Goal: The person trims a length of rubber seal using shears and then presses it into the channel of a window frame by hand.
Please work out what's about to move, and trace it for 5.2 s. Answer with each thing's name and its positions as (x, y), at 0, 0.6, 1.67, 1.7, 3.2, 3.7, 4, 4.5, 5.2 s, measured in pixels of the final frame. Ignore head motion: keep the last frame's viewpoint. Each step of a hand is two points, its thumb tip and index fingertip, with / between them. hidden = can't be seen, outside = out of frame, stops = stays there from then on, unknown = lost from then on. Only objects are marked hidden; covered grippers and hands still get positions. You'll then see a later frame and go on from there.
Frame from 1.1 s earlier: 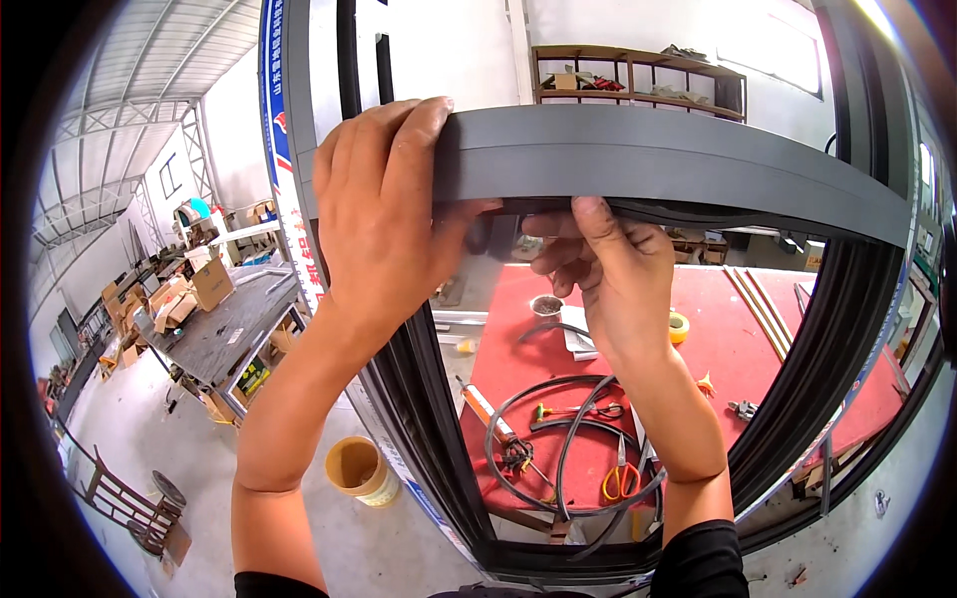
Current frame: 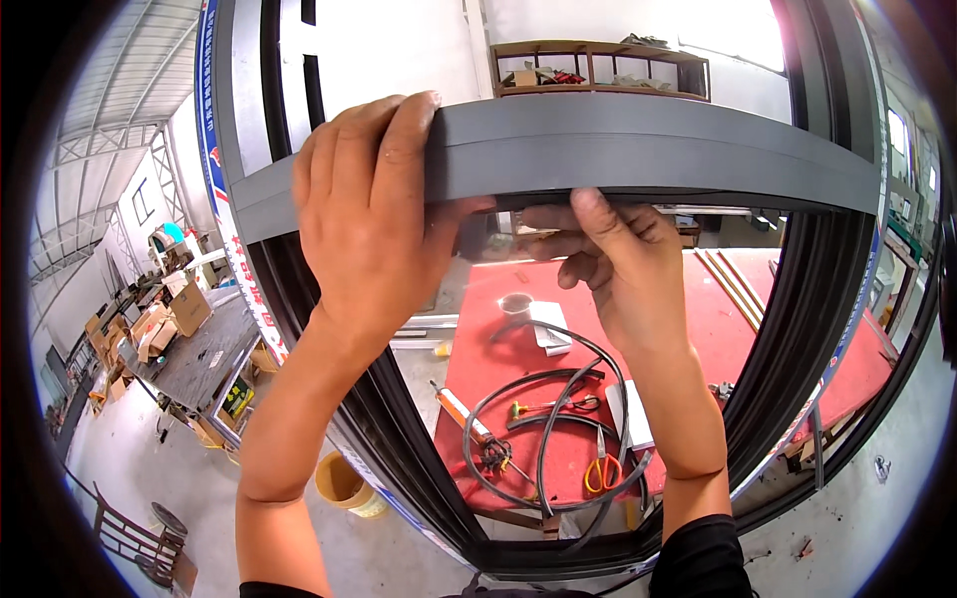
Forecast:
black rubber seal strip: (561, 197) (566, 195) (568, 182) (566, 181) (564, 178) (529, 186) (541, 187) (552, 169) (552, 169)
left hand: (467, 189)/(436, 91) (517, 182)/(490, 81) (612, 180)/(589, 78) (612, 180)/(588, 79) (432, 193)/(413, 99) (354, 207)/(321, 124) (349, 204)/(317, 129) (339, 203)/(315, 131) (275, 217)/(278, 141)
right hand: (592, 184)/(562, 202) (657, 182)/(638, 198) (674, 182)/(687, 89) (670, 184)/(681, 92) (705, 187)/(729, 103) (715, 189)/(738, 98) (693, 200)/(712, 102) (684, 182)/(706, 103) (763, 172)/(757, 106)

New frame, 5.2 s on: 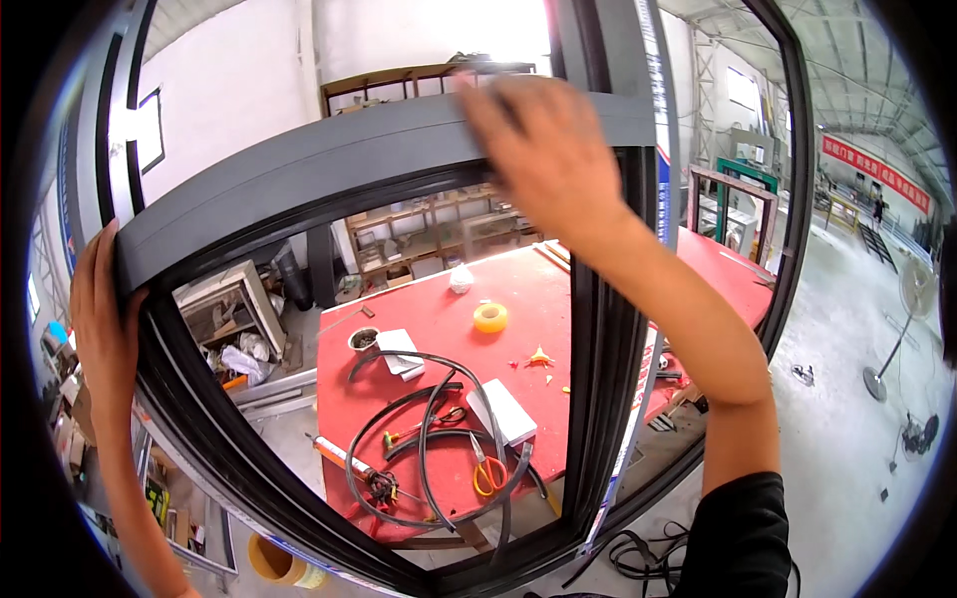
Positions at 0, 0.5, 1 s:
right hand: (498, 146)/(464, 86) (546, 159)/(517, 72) (570, 148)/(536, 70)

